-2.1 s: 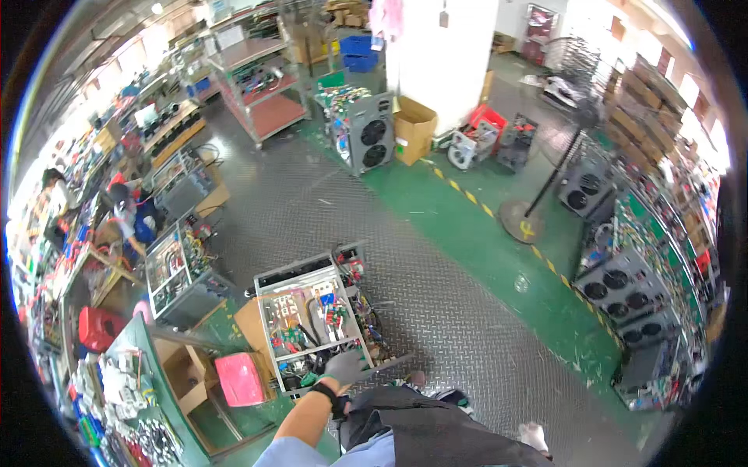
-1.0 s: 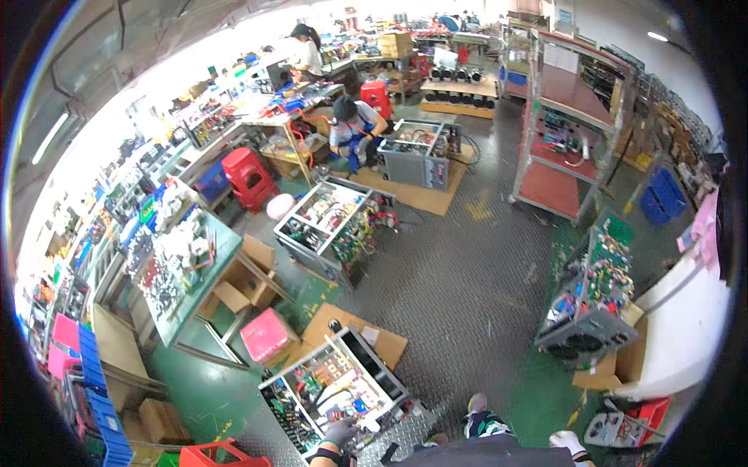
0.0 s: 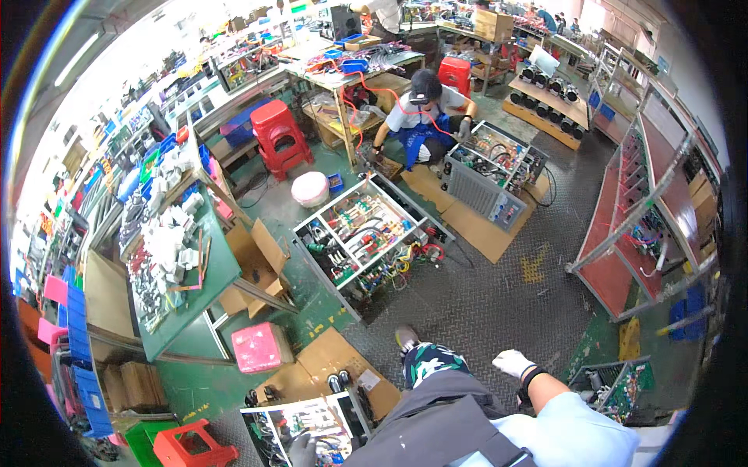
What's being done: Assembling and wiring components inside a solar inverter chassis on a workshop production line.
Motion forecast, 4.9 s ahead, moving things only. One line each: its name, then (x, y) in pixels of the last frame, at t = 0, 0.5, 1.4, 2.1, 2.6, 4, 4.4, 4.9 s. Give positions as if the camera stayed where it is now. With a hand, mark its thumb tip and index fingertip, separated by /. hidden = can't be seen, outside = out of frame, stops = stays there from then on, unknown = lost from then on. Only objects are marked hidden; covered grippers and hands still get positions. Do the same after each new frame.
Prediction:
left hand: (313, 441)/(309, 437) (254, 365)/(242, 359) (246, 279)/(244, 270) (247, 289)/(235, 268) (261, 272)/(256, 257) (348, 182)/(343, 186) (353, 187)/(353, 190) (339, 223)/(338, 227)
right hand: (493, 365)/(497, 365) (409, 265)/(412, 267) (380, 220)/(393, 225) (412, 273)/(422, 280) (467, 313)/(468, 318) (399, 283)/(410, 277) (395, 278)/(404, 277) (422, 270)/(425, 275)

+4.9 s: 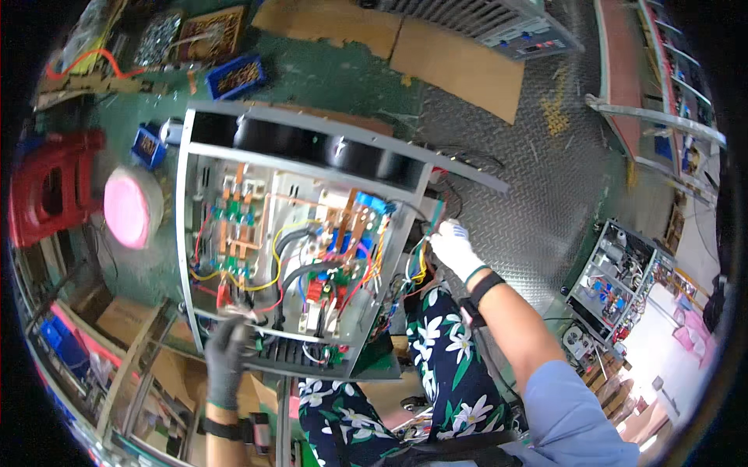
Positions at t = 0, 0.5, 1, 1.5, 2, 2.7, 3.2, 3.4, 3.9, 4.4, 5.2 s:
black cable with green ferrite ring: (411, 211) (420, 344) (295, 319) (282, 261) (289, 264) (263, 274) (259, 274) (261, 276) (260, 277) (256, 276) (280, 265)
left hand: (241, 328)/(242, 320) (436, 380)/(412, 347) (295, 355)/(325, 363) (351, 360)/(358, 334) (367, 311)/(365, 301) (364, 306)/(362, 294) (365, 304)/(369, 291) (370, 304)/(374, 289) (369, 302)/(370, 293) (360, 308)/(364, 291) (351, 361)/(340, 339)
right hand: (429, 237)/(435, 237) (427, 324)/(419, 326) (369, 361)/(362, 344) (373, 353)/(377, 356) (402, 302)/(399, 297) (383, 306)/(383, 304) (378, 302)/(380, 301) (382, 302)/(383, 303) (380, 305)/(384, 308) (375, 307)/(376, 305) (410, 299)/(410, 294)

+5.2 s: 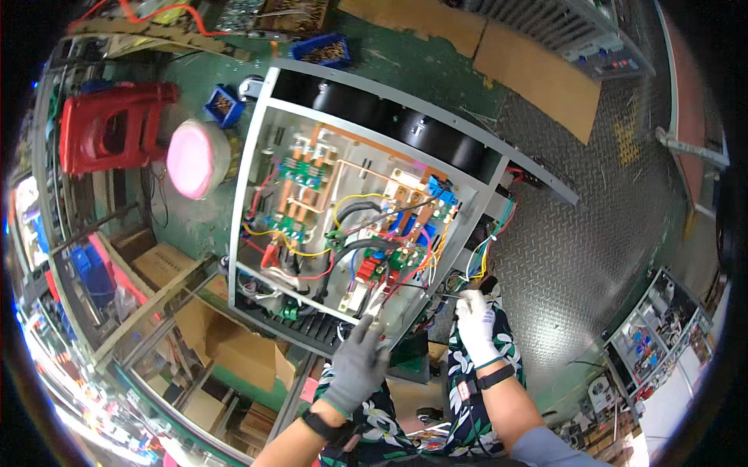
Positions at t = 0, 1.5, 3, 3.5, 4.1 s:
left hand: (384, 351)/(380, 325) (251, 456)/(249, 445) (80, 360)/(87, 355) (47, 333)/(52, 324) (62, 379)/(67, 377)
right hand: (461, 302)/(462, 297) (163, 447)/(157, 413) (155, 51)/(160, 50) (26, 236)/(29, 231) (71, 342)/(69, 338)

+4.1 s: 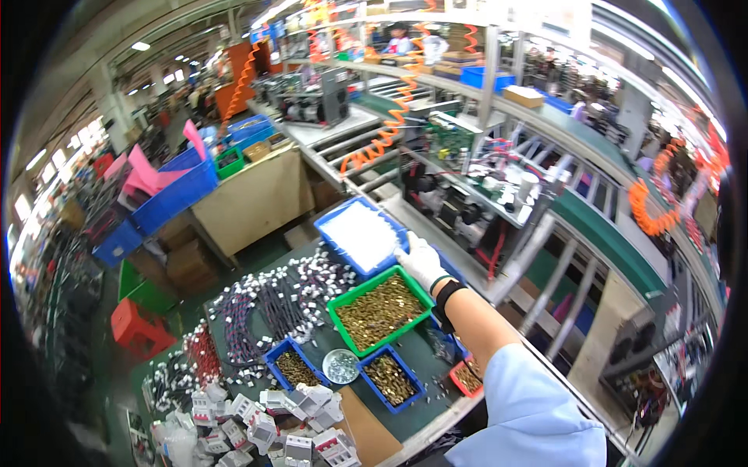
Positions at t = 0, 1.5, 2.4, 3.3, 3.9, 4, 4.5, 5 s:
right hand: (398, 253)/(410, 233) (295, 276)/(295, 277) unknown

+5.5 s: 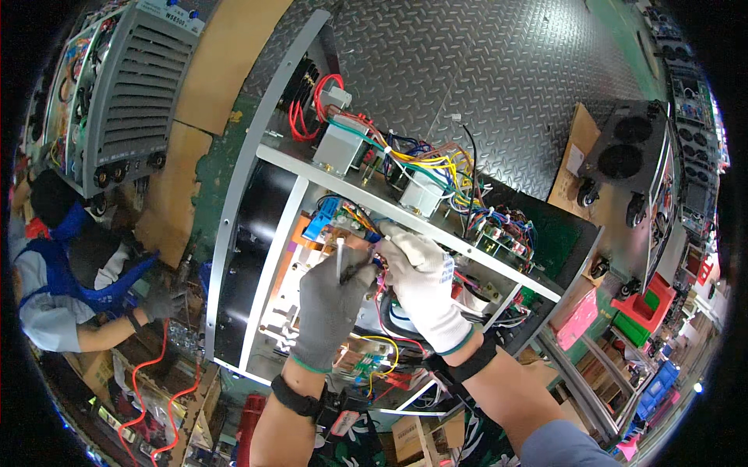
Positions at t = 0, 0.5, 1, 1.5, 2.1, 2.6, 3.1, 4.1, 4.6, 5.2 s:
white cable tie: (374, 255) (382, 247) (383, 244) (385, 240) (384, 270) (397, 240) stops
white cable tie: (340, 259) (347, 258) (350, 250) (356, 253) (337, 297) (422, 361) (479, 272) (481, 247) (478, 244) (475, 247)
left hand: (363, 268)/(369, 259) (382, 265)/(387, 273) (382, 255)/(383, 262) (384, 267)/(385, 259) (366, 314)/(375, 311) (404, 378)/(414, 368) (449, 283)/(461, 262) (435, 257)/(446, 237) (440, 253)/(440, 226) (445, 248)/(442, 231)
right hand: (386, 249)/(380, 236) (385, 251)/(378, 241) (386, 257)/(374, 239) (388, 256)/(377, 244) (386, 264)/(393, 230) (438, 373)/(430, 361) (487, 287)/(490, 274) (483, 270)/(487, 258) stops

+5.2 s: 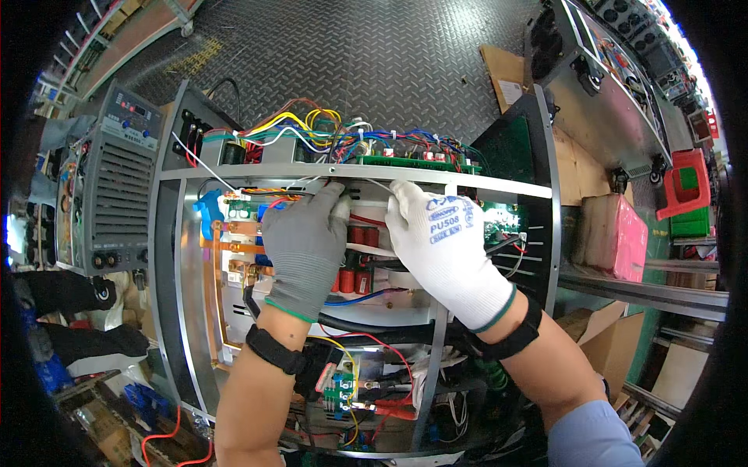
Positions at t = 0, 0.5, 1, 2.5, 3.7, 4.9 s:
white cable tie: (374, 182) (381, 186) (377, 184) (305, 182) (305, 180) (318, 201)
left hand: (342, 201)/(333, 187) (346, 203)/(339, 192) (344, 200)/(331, 192) (350, 197)/(338, 194) (341, 195)/(333, 194) (307, 232)/(302, 237)
right hand: (397, 204)/(399, 195) (410, 215)/(411, 197) (405, 215)/(406, 193) (402, 209)/(403, 188) (394, 204)/(390, 185) (381, 236)/(376, 206)

